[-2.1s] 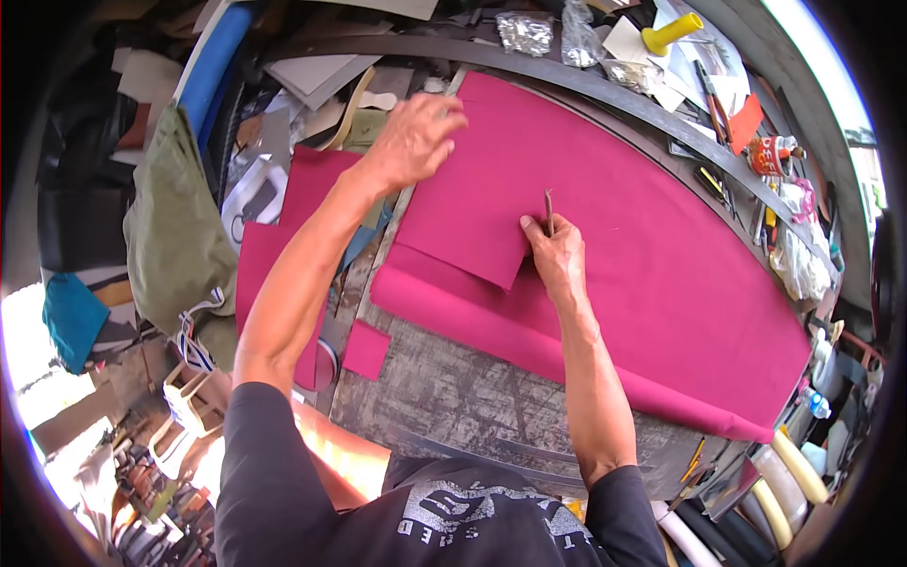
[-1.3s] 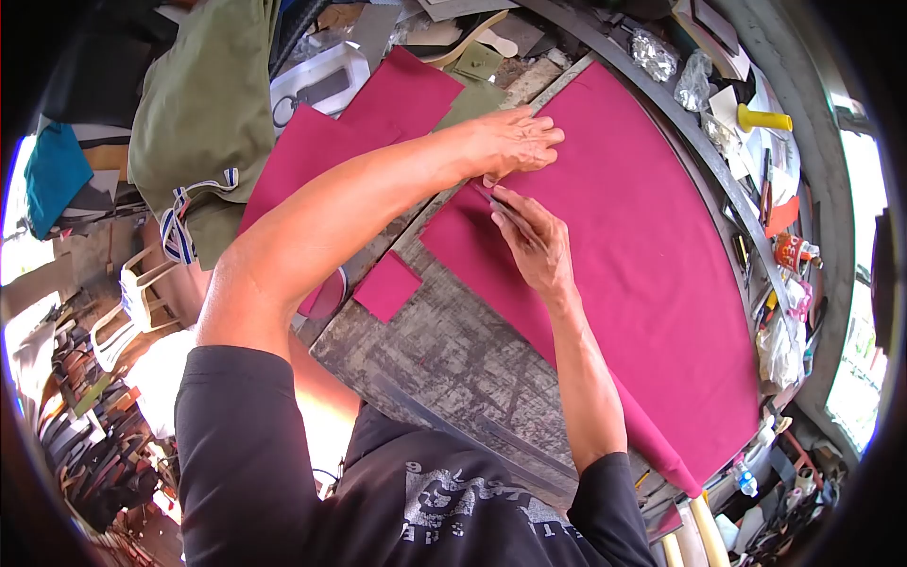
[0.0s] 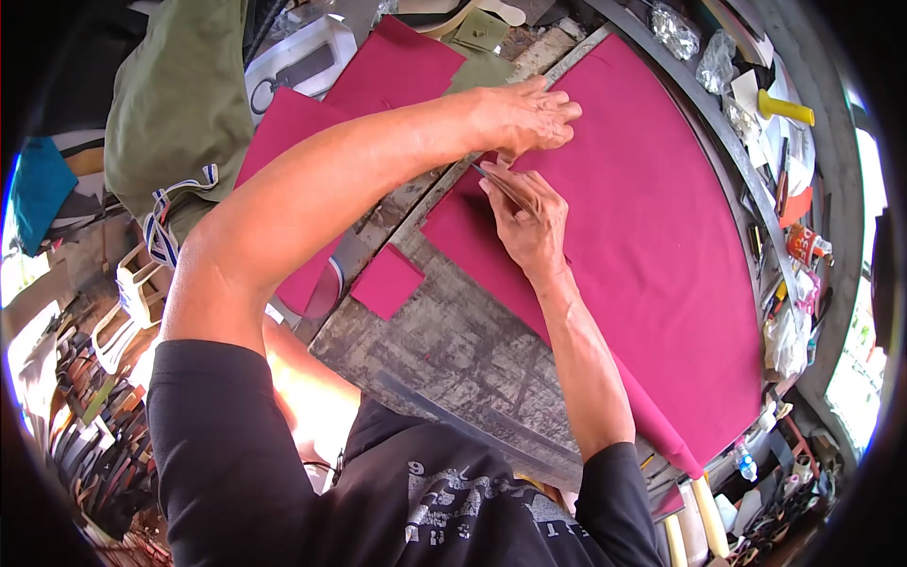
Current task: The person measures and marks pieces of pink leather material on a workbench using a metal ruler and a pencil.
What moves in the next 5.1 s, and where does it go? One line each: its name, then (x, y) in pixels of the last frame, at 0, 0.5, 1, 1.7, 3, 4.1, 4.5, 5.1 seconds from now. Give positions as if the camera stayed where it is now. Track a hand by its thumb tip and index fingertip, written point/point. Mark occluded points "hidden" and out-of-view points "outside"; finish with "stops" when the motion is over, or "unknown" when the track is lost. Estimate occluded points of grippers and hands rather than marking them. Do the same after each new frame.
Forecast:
small pink fabric template: (584, 163) (584, 163) (584, 163) (685, 407) (725, 473) (736, 436) stops
wooden-handled cutting knife: (506, 189) (507, 191) (651, 339) (609, 484) (719, 489) (729, 450) (728, 450) (731, 462)
left hand: (496, 161)/(568, 136) (500, 148)/(550, 127) (508, 172)/(546, 143) (641, 444)/(652, 439) (736, 454)/(745, 450) (752, 419)/(760, 414) (754, 415)/(761, 411) (722, 453)/(728, 450)
right hand: (487, 187)/(489, 173) (484, 187)/(489, 175) (636, 326)/(636, 309) (616, 482)/(605, 463) (716, 488)/(722, 480) (727, 449)/(724, 450) (726, 449)/(724, 449) (734, 459)/(731, 457)

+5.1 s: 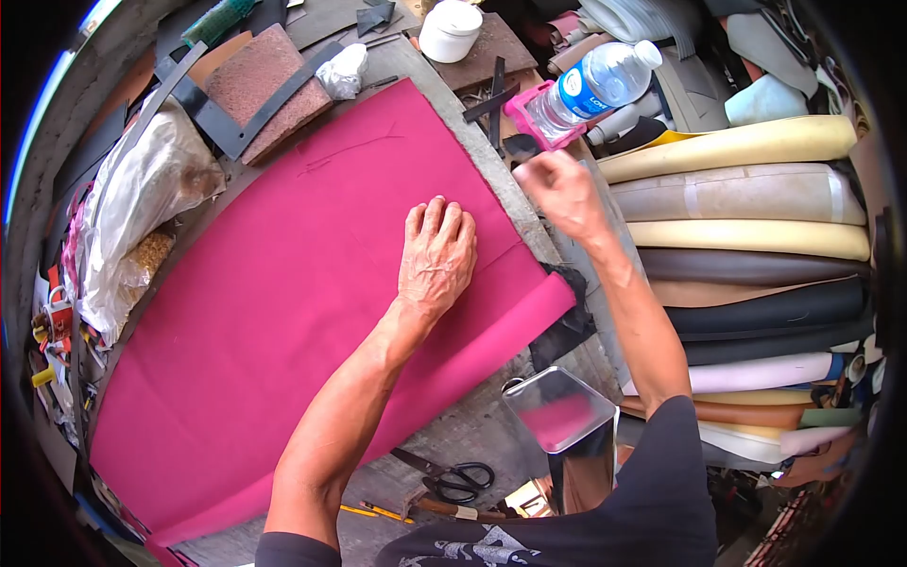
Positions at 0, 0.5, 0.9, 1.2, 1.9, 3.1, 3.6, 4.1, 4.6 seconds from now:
small pink fabric template: (394, 198) (394, 198) (394, 198) (394, 198) (394, 198) (179, 491) (199, 565) outside (166, 555)
wooden-handled cutting knife: (541, 177) (566, 229) (552, 232) (549, 234) (557, 229) (512, 563) outside outside (255, 528)
left hand: (472, 241)/(468, 216) (492, 247)/(493, 211) (493, 247)/(496, 211) (494, 246)/(498, 213) (495, 247)/(499, 215) outside outside outside (182, 551)/(167, 542)
right hand: (517, 176)/(527, 175) (549, 247)/(539, 233) (541, 249)/(533, 238) (539, 250)/(531, 239) (543, 243)/(536, 232) (552, 557)/outside outside outside (252, 528)/(251, 523)

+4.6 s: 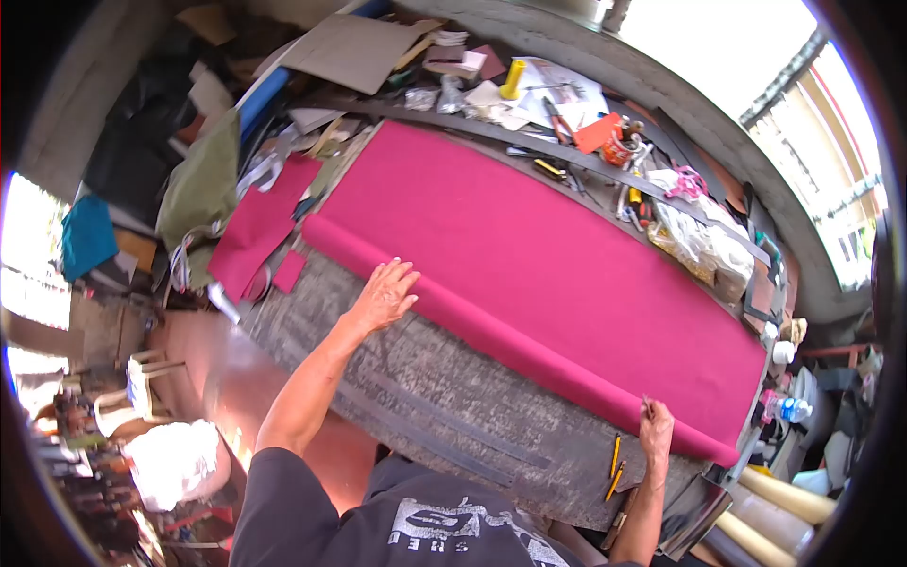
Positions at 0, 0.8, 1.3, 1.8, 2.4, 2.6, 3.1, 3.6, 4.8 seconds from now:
wooden-handled cutting knife: (648, 410) (686, 210) (705, 211) (697, 359) (695, 405) (693, 407) (673, 397) (625, 374) (474, 295)
long dark metal ruler: (584, 159) (588, 172) (619, 175) (609, 324) (604, 371) (605, 375) (544, 339) (489, 310) (459, 299)
left hand: (410, 297)/(413, 271) (478, 131)/(497, 121) (447, 118)/(473, 106) (479, 219)/(507, 205) (521, 320)/(546, 303) (523, 327)/(550, 309) (492, 268)/(496, 246) (357, 208)/(346, 194) (325, 197)/(316, 187)
right hand: (645, 408)/(647, 405) (692, 215)/(686, 195) (717, 225)/(712, 208) (702, 361)/(706, 356) (697, 407)/(701, 403) (697, 410)/(699, 405) (675, 397)/(682, 381) (628, 380)/(631, 355) (484, 302)/(485, 274)

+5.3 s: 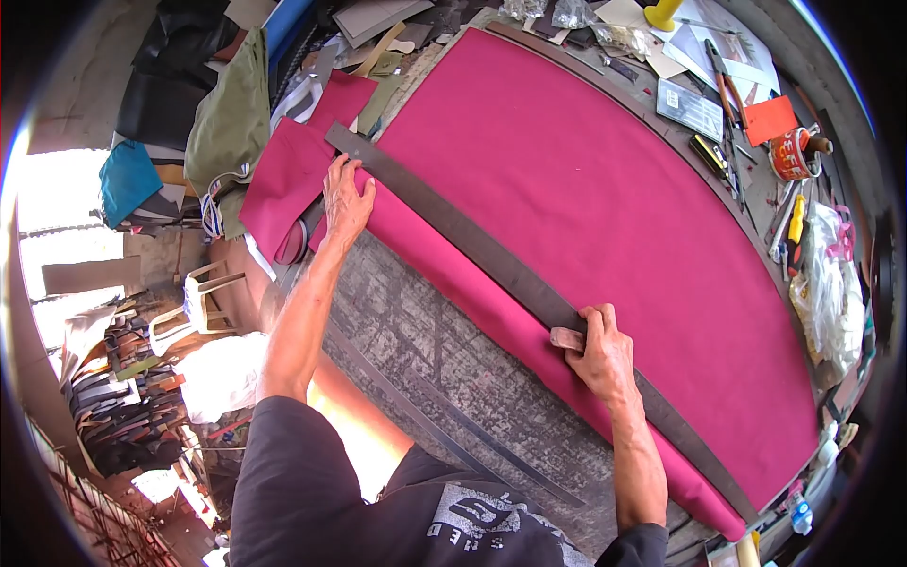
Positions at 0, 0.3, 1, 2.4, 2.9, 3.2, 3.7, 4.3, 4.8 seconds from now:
wooden-handled cutting knife: (568, 339) (569, 333) (577, 335) (706, 472) (739, 457) (630, 296) (381, 137) stops
long dark metal ruler: (539, 298) (540, 300) (553, 298) (609, 368) (630, 297) stops
left hand: (368, 180)/(356, 159) (372, 137)/(370, 129) (411, 201)/(386, 176) (411, 202)/(380, 163) (445, 223)/(396, 172) (444, 224)/(391, 174) (437, 226)/(383, 175) (435, 230)/(385, 175) (446, 227)/(386, 173)
right hand: (575, 347)/(587, 312) (577, 349)/(587, 314) (577, 344)/(597, 316) (711, 477)/(722, 465) (736, 455)/(741, 441) (620, 280)/(600, 285) (367, 143)/(372, 135) (359, 142)/(364, 136) (366, 149)/(367, 143)

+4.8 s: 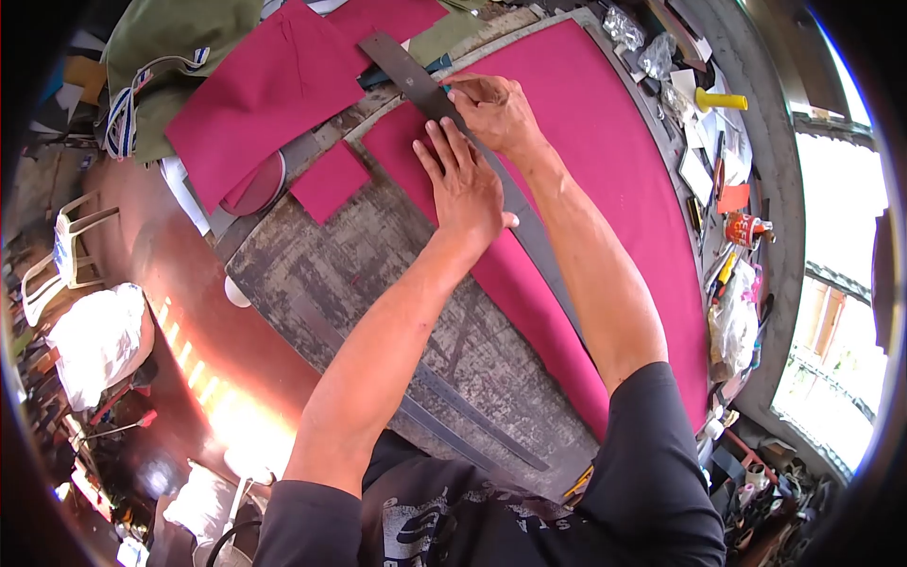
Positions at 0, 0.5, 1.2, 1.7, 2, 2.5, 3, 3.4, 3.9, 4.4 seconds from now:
wooden-handled cutting knife: (475, 89) (606, 306) (631, 353) (658, 429) (653, 420) (669, 464) (664, 461) (664, 460) (675, 492) (683, 485)
left hand: (511, 218)/(462, 133) (508, 217)/(460, 136) (595, 357)/(583, 312) (605, 370)/(598, 338) (629, 427)/(631, 402) (626, 421)/(627, 398) (639, 452)/(642, 434) (638, 448)/(641, 432) unknown
right hand: (457, 95)/(449, 85) (584, 285)/(582, 269) (614, 341)/(611, 328) (641, 408)/(643, 401) (640, 405)/(640, 395) (653, 445)/(655, 440) (655, 451)/(656, 447) (656, 453)/(657, 449) (663, 480)/(665, 477) (674, 473)/(675, 472)

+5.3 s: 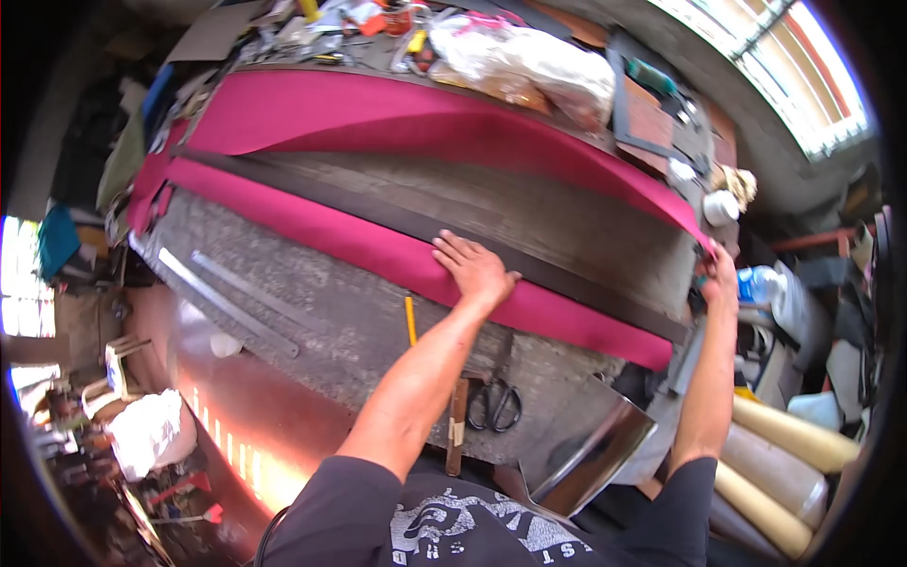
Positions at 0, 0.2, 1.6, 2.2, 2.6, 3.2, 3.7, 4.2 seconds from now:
wooden-handled cutting knife: (707, 264) (713, 274) (483, 349) (468, 335) stops
large pink fabric sheet: (453, 120) (437, 128) (356, 127) stops
pink fabric roll: (418, 266) (418, 266) (418, 266) (392, 260) (405, 257) (392, 338) (376, 521) outside
left hand: (515, 273)/(461, 237) (514, 275)/(460, 238) (211, 189)/(223, 201) (226, 157)/(228, 165) (226, 162)/(227, 167) (123, 120)/(137, 103) (216, 82)/(250, 61) outside
right hand: (712, 237)/(711, 246) (713, 241)/(715, 248) (474, 335)/(489, 336) (520, 285)/(522, 290) (555, 284)/(565, 295) outside unknown

